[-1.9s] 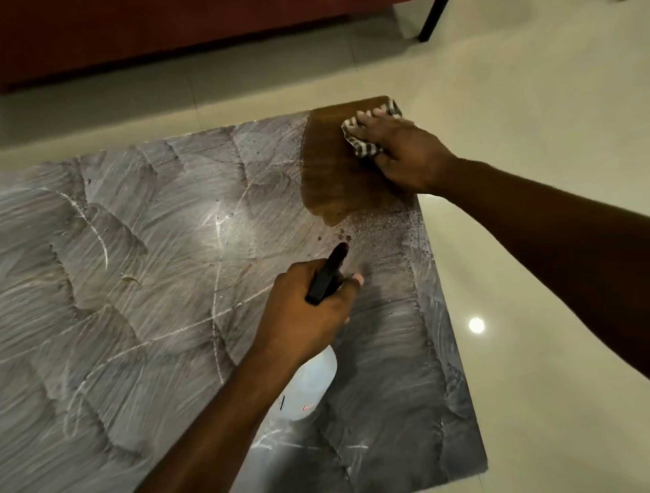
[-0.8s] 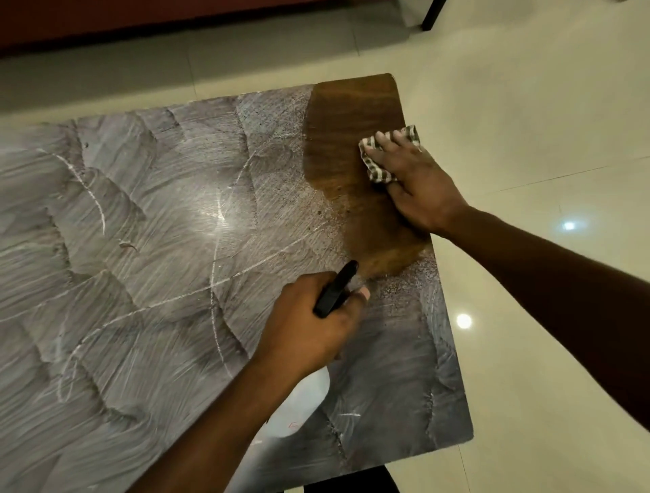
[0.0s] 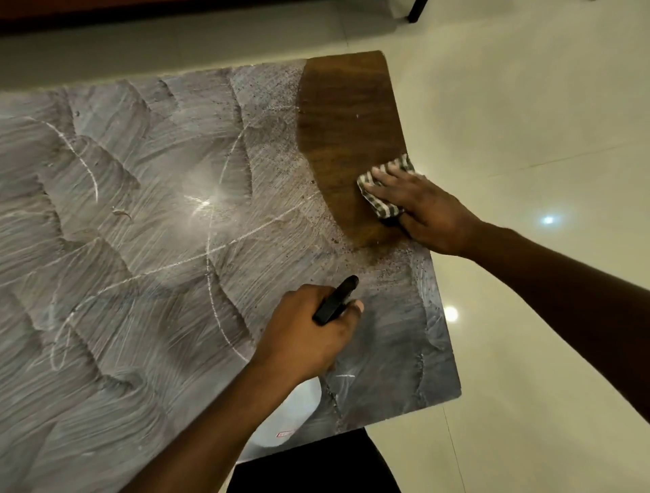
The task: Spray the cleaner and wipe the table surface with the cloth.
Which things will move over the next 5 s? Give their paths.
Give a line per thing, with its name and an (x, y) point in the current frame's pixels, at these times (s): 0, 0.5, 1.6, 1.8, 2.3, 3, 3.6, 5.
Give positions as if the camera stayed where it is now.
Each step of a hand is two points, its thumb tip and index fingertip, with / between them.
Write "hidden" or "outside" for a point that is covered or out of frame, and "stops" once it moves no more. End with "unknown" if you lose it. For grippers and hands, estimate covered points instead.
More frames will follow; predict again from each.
white spray bottle with black nozzle: (295, 396) (306, 469) (335, 476) outside outside outside outside (232, 394)
green and white checkered cloth: (385, 186) (399, 255) (372, 271) (395, 332) (432, 374) (410, 363) (376, 301) (338, 193)
left hand: (359, 301)/(333, 329) (384, 372)/(349, 391) (384, 373)/(363, 389) (391, 399)/(362, 414) (431, 458)/(395, 481) (364, 442)/(343, 463) (302, 420)/(294, 442) (262, 272)/(263, 293)
right hand: (407, 218)/(369, 187) (422, 284)/(381, 253) (387, 309)/(348, 286) (411, 340)/(370, 329) (454, 392)/(411, 375) (413, 383)/(391, 341) (365, 323)/(354, 277) (301, 222)/(311, 182)

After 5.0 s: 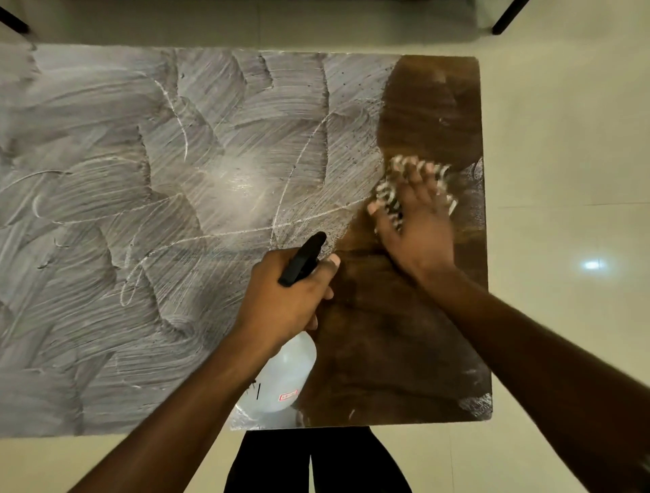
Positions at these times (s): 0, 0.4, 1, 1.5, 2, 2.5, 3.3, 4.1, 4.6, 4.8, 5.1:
white spray bottle with black nozzle: (286, 361) (289, 315) (290, 267) (284, 253) (247, 317) (194, 451) outside outside outside outside outside
green and white checkered cloth: (411, 193) (360, 238) (337, 204) (318, 154) (322, 113) (391, 259) (273, 398) (262, 388) (187, 380) (244, 316) (215, 300)
left hand: (332, 254)/(328, 274) (323, 212)/(321, 233) (321, 165)/(321, 177) (308, 150)/(309, 171) (280, 220)/(278, 233) (260, 337)/(238, 367) (230, 420)/(226, 437) outside (162, 481)/outside (150, 467)/outside (140, 427)/(132, 450)
right hand: (369, 214)/(384, 178) (365, 248)/(345, 216) (340, 215)/(318, 191) (319, 189)/(295, 169) (304, 147)/(292, 110) (370, 266)/(389, 233) (248, 438)/(239, 399) (263, 408)/(240, 373) (193, 411)/(167, 377) (245, 326)/(234, 286) (196, 324)/(193, 281)

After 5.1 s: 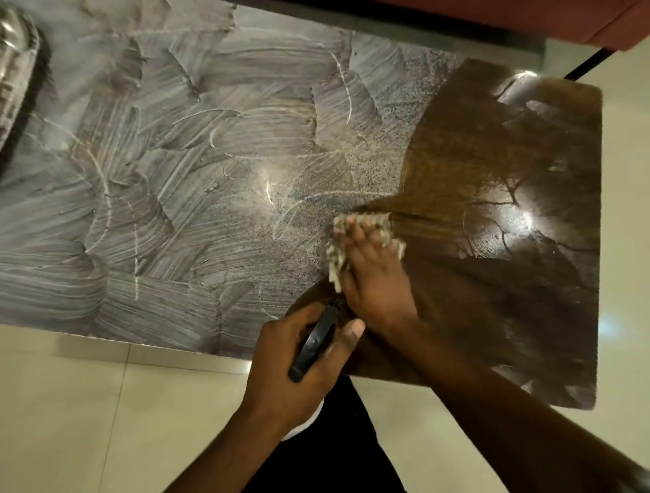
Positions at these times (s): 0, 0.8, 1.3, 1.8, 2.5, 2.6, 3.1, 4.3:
white spray bottle with black nozzle: (300, 388) (330, 288) (344, 230) (350, 190) (344, 167) (341, 164) (311, 194) (195, 325)
green and white checkered cloth: (362, 247) (354, 218) (361, 170) (430, 98) (387, 69) (349, 87) (325, 123) (297, 205)
left hand: (358, 320)/(337, 344) (379, 222)/(366, 243) (383, 160)/(368, 182) (389, 125)/(362, 158) (380, 98)/(359, 127) (376, 93)/(352, 126) (348, 132)/(331, 156) (264, 266)/(241, 289)
right hand: (341, 266)/(341, 227) (358, 253)/(337, 222) (358, 205)/(345, 175) (410, 107)/(420, 72) (366, 91)/(357, 63) (351, 110)/(327, 87) (327, 159)/(305, 138) (282, 238)/(272, 202)

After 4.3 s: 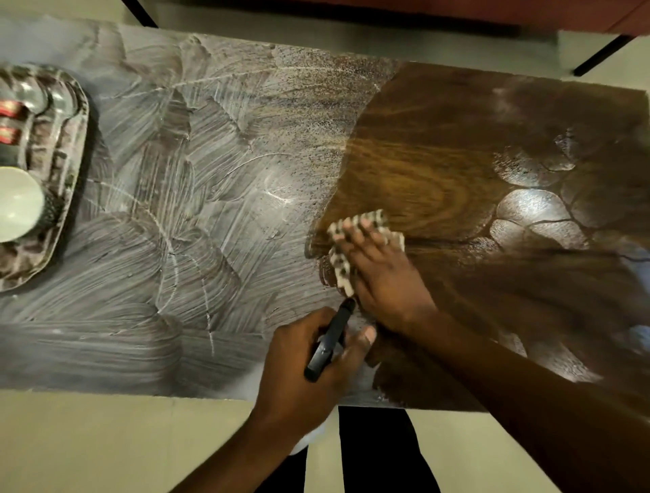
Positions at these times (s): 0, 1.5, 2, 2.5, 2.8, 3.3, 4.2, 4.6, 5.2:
white spray bottle with black nozzle: (310, 401) outside outside outside (170, 470) (187, 397) (249, 264) (270, 219) (258, 184)
green and white checkered cloth: (363, 247) (435, 396) (328, 344) (261, 337) (325, 264) (330, 234) (311, 179) (392, 96) (321, 104)
left hand: (367, 332)/(342, 355) (305, 490)/outside (253, 455)/outside (241, 421)/(221, 449) (231, 376)/(215, 392) (244, 313)/(227, 332) (285, 189)/(261, 220) (305, 146)/(284, 175) (290, 96)/(279, 127)
right hand: (351, 282)/(336, 246) (417, 408)/(439, 372) (323, 353)/(322, 311) (267, 369)/(243, 337) (292, 279)/(311, 242) (314, 249)/(322, 212) (289, 216)/(291, 185) (380, 106)/(384, 74) (323, 121)/(317, 93)

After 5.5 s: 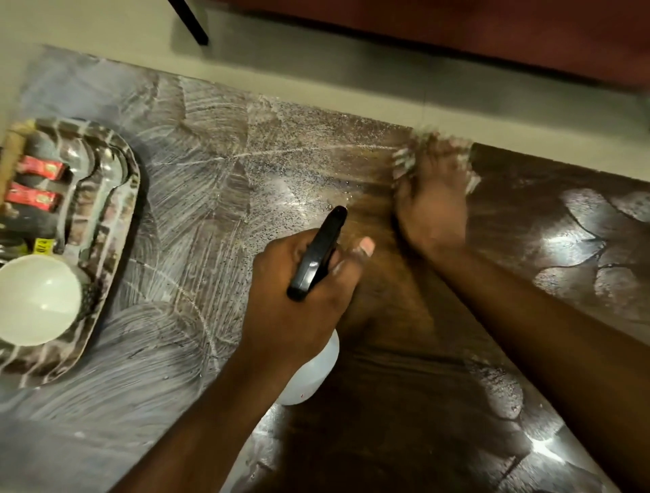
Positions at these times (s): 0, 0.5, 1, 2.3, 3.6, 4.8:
white spray bottle with black nozzle: (310, 358) (246, 369) (194, 388) (84, 440) outside outside
green and white checkered cloth: (435, 165) (399, 132) (334, 124) (176, 221) (155, 341) (235, 417)
left hand: (361, 245)/(324, 286) (296, 253)/(275, 280) (256, 268)/(238, 294) (161, 321)/(141, 349) (101, 464)/outside outside
right hand: (401, 177)/(418, 142) (363, 144)/(371, 106) (310, 139)/(308, 97) (184, 267)/(153, 241) (151, 384)/(117, 358) (216, 450)/(207, 399)

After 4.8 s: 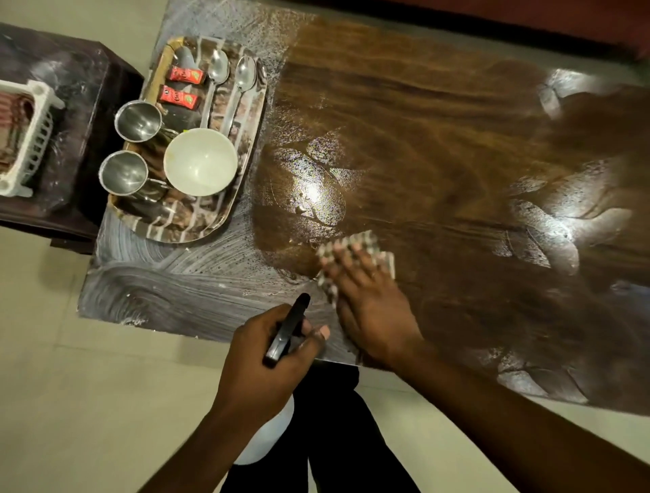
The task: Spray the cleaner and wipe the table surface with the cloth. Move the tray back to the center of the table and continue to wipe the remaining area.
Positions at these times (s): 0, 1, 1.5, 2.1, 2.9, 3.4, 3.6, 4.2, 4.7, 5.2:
white spray bottle with black nozzle: (265, 421) (243, 369) (216, 350) (203, 455) (105, 415) (55, 297) (68, 292) (78, 297) stops
green and white checkered cloth: (353, 265) (372, 143) (281, 258) (327, 332) (236, 312) (242, 298) (236, 292) (241, 297) stops
left hand: (326, 331)/(310, 337) (285, 275)/(266, 290) (254, 262)/(240, 279) (257, 363)/(227, 389) (141, 337)/(131, 351) (4, 242)/(36, 239) (42, 248)/(48, 237) outside (155, 243)/(168, 244) (158, 221)/(155, 233)
right hand: (339, 292)/(328, 253) (358, 158)/(353, 125) (280, 300)/(254, 276) (304, 358)/(302, 312) (230, 344)/(216, 306) (215, 317)/(215, 283) (201, 313)/(207, 278) (195, 174)/(215, 154) (199, 39)/(208, 26) (219, 37)/(219, 39)

